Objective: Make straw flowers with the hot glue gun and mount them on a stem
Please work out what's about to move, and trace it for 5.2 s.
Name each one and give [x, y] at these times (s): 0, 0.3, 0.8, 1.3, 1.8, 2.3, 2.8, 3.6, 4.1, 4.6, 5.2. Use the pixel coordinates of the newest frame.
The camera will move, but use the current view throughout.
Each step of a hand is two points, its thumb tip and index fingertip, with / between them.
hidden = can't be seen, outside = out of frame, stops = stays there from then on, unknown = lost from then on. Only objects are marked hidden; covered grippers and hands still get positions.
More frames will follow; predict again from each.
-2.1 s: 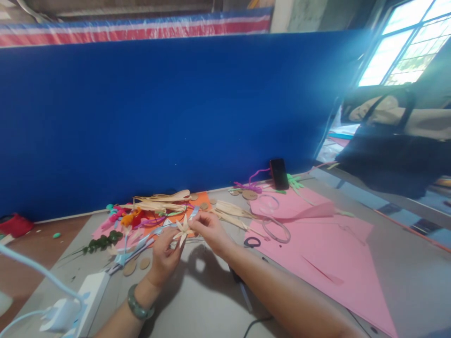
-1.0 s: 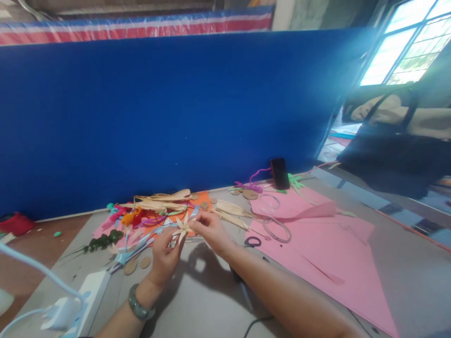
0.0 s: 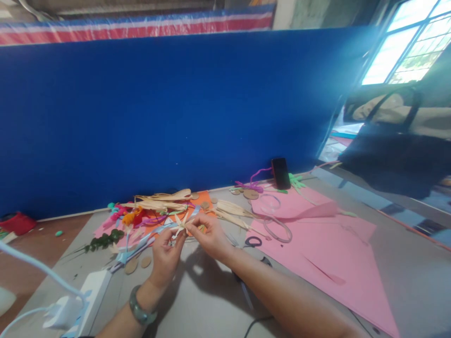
right hand: [187, 224]/[190, 232] [188, 224]/[187, 228] [189, 223]/[187, 226] [187, 224]/[189, 229] [183, 230]/[183, 236] [192, 225]/[188, 213] [188, 225]/[188, 229] stops

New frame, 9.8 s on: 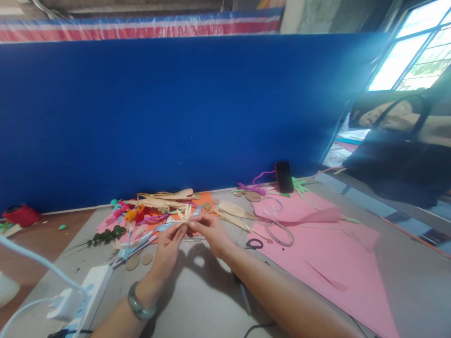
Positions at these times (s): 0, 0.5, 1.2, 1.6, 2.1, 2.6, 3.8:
single straw flower: [185, 218] [188, 218] [190, 219] [190, 220] [190, 221] [186, 223] [185, 236]
left hand: [187, 226]/[192, 228] [187, 227]/[189, 230] [190, 228]/[192, 226] [189, 227]/[192, 228] [189, 230]/[191, 232] [185, 228]/[189, 228] [186, 238]/[189, 235]
right hand: [191, 223]/[190, 224] [190, 227]/[192, 227] [190, 227]/[191, 228] [190, 228]/[190, 233] [188, 229]/[191, 234] [187, 230]/[189, 229] [190, 228]/[195, 231]

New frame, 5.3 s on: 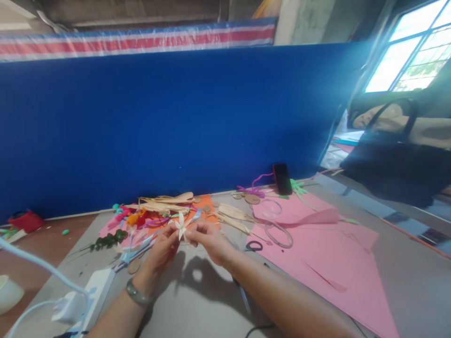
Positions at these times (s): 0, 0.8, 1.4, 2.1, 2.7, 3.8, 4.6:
single straw flower: [181, 228] [187, 223] [194, 214] [191, 218] [203, 208] stops
blue-wrapped stem with straw flowers: [145, 241] [145, 241] [139, 240] [133, 223] [182, 197] stops
left hand: [182, 231]/[183, 232] [187, 229]/[190, 231] [137, 247]/[136, 252] [137, 239]/[140, 241] [188, 211]/[186, 216] [186, 212]/[187, 213] [186, 214]/[186, 208]
right hand: [185, 233]/[191, 240] [186, 230]/[187, 233] [190, 221]/[194, 223] [189, 227]/[194, 229] [199, 216]/[203, 220] stops

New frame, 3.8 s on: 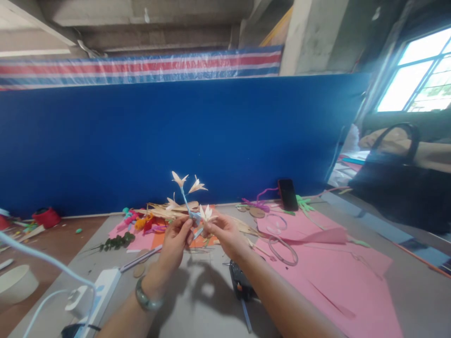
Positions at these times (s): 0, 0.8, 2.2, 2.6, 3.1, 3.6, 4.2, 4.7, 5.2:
blue-wrapped stem with straw flowers: [187, 205] [188, 205] [195, 207] stops
left hand: [192, 219]/[193, 220] [193, 221]/[193, 215] [203, 229]/[201, 225] [204, 231]/[204, 225] [205, 232]/[202, 224] stops

